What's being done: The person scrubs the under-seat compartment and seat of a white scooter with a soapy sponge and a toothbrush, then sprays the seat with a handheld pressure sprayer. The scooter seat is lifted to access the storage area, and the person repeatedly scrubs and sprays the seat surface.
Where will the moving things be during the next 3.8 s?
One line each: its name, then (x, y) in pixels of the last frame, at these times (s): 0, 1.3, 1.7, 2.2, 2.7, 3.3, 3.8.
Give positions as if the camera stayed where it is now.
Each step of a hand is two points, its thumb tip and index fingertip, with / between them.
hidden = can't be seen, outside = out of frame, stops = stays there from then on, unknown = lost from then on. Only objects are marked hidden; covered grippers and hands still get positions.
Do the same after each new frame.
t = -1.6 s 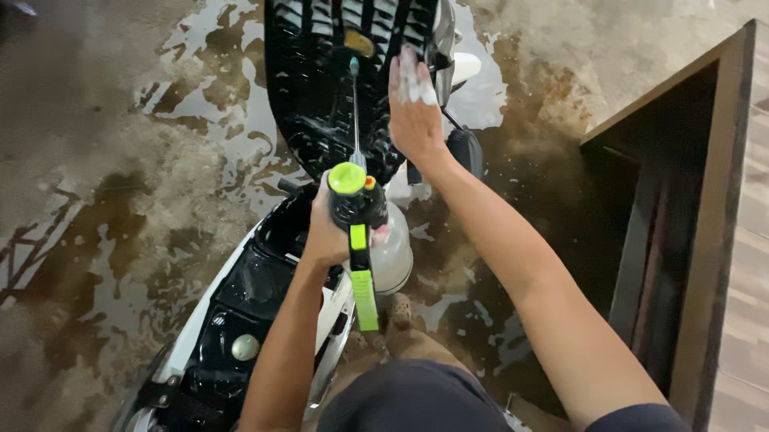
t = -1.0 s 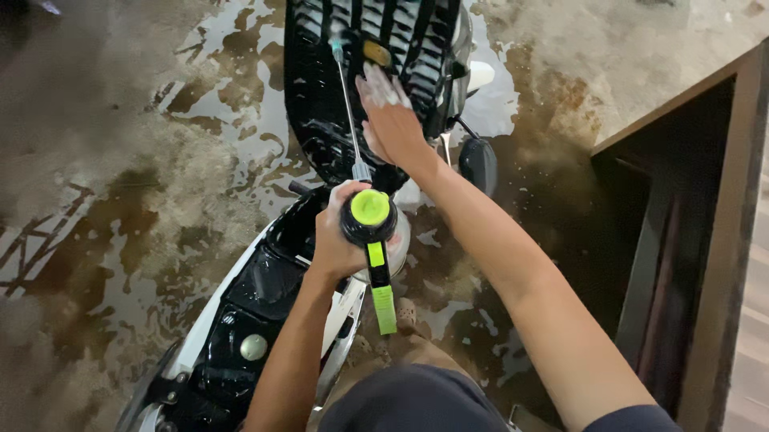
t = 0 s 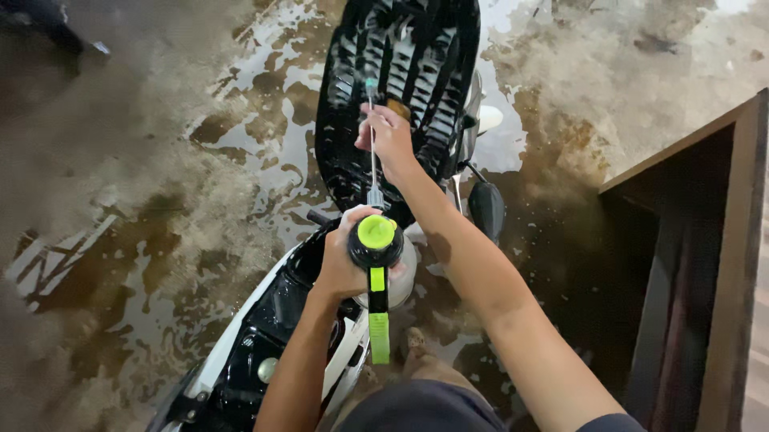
pressure sprayer with green and black top: (379, 253) (358, 253) (350, 258) (347, 259) (354, 287) (330, 293) (334, 295)
left hand: (402, 265)/(376, 214) (385, 282)/(360, 214) (376, 279)/(345, 213) (370, 279)/(339, 212) (377, 303)/(349, 248) (342, 311)/(323, 255) (344, 309)/(328, 256)
right hand: (372, 112)/(362, 107) (376, 101)/(366, 96) (354, 104)/(345, 100) (354, 98)/(344, 94) (350, 138)/(340, 132) (353, 155)/(345, 153) (362, 159)/(354, 154)

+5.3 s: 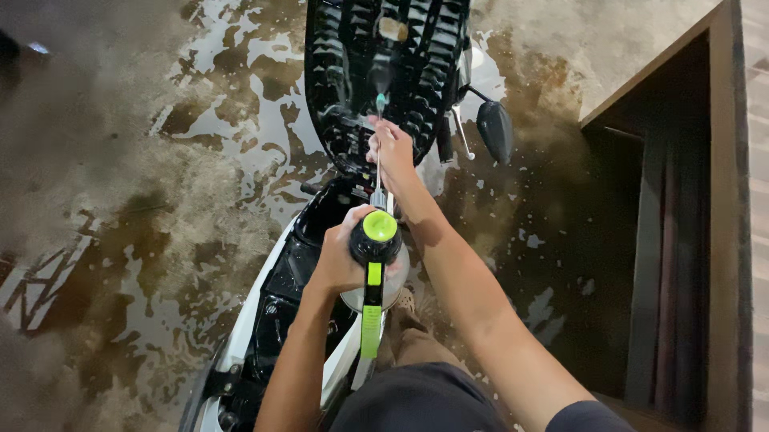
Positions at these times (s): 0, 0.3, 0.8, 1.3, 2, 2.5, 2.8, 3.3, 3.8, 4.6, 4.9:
pressure sprayer with green and black top: (376, 253) (372, 249) (371, 249) (377, 251) (387, 252) (403, 258) (409, 262) (399, 254) (389, 259) (388, 250) (383, 248)
left hand: (396, 261)/(375, 209) (395, 257)/(371, 208) (396, 253)/(367, 208) (401, 256)/(381, 206) (412, 261)/(398, 208) (428, 269)/(420, 217) (433, 271)/(425, 218) (424, 261)/(410, 210) (412, 267)/(395, 215) (419, 261)/(398, 199) (411, 265)/(391, 201)
right hand: (378, 125)/(369, 122) (362, 117)/(352, 116) (348, 112)/(337, 113) (380, 110)/(369, 108) (409, 108)/(399, 100) (435, 115)/(424, 107) (439, 115)/(426, 107) (413, 111)/(402, 106) (390, 119)/(380, 115) (397, 62)/(382, 56) (393, 65)/(378, 60)

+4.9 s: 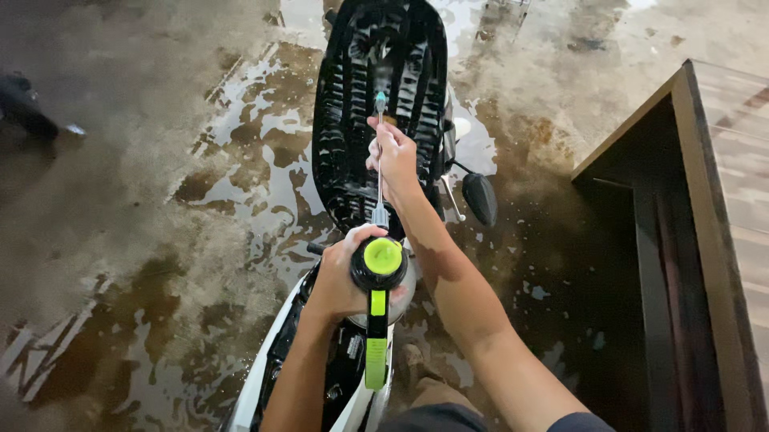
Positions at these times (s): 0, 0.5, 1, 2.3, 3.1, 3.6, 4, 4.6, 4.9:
pressure sprayer with green and black top: (380, 280) (376, 280) (373, 281) (380, 287) (385, 289) (381, 287) (378, 290) (375, 292) (373, 295)
left hand: (403, 289)/(381, 233) (399, 290)/(375, 236) (397, 293)/(371, 238) (403, 303)/(387, 244) (412, 299)/(392, 243) (406, 298)/(390, 241) (400, 306)/(387, 249) (396, 318)/(384, 257) (396, 320)/(378, 256)
right hand: (380, 127)/(368, 124) (366, 131)/(354, 130) (367, 132)/(357, 128) (400, 137)/(388, 132) (398, 143)/(385, 139) (397, 140)/(386, 136) (404, 153)/(394, 151) (403, 156)/(391, 152) (393, 154)/(381, 152)

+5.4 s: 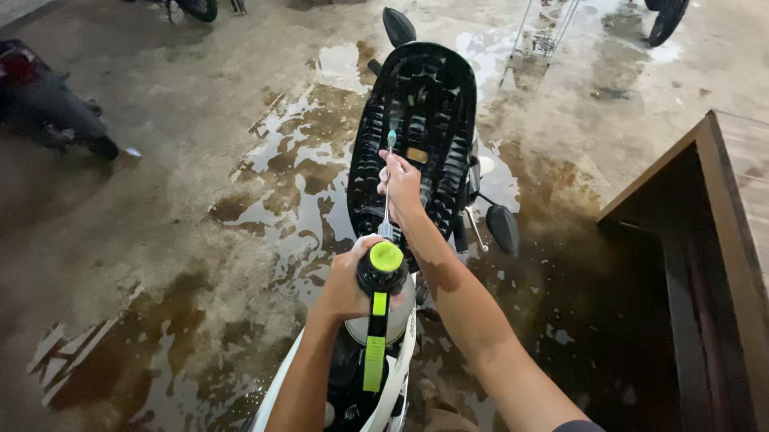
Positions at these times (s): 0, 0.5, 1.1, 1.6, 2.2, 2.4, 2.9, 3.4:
pressure sprayer with green and black top: (381, 286) (374, 291) (384, 313) (430, 317) (440, 324) (424, 322) (421, 304) (441, 292)
left hand: (404, 293)/(385, 242) (392, 306)/(379, 250) (395, 323)/(390, 273) (454, 320)/(437, 275) (466, 332)/(449, 283) (449, 333)/(435, 283) (444, 311)/(429, 261) (466, 291)/(451, 249)
right hand: (389, 154)/(379, 153) (395, 165)/(385, 164) (416, 182)/(407, 180) (429, 181)/(418, 179) (439, 190)/(428, 189) (434, 196)/(424, 195) (431, 196)/(422, 197) (438, 177)/(427, 177)

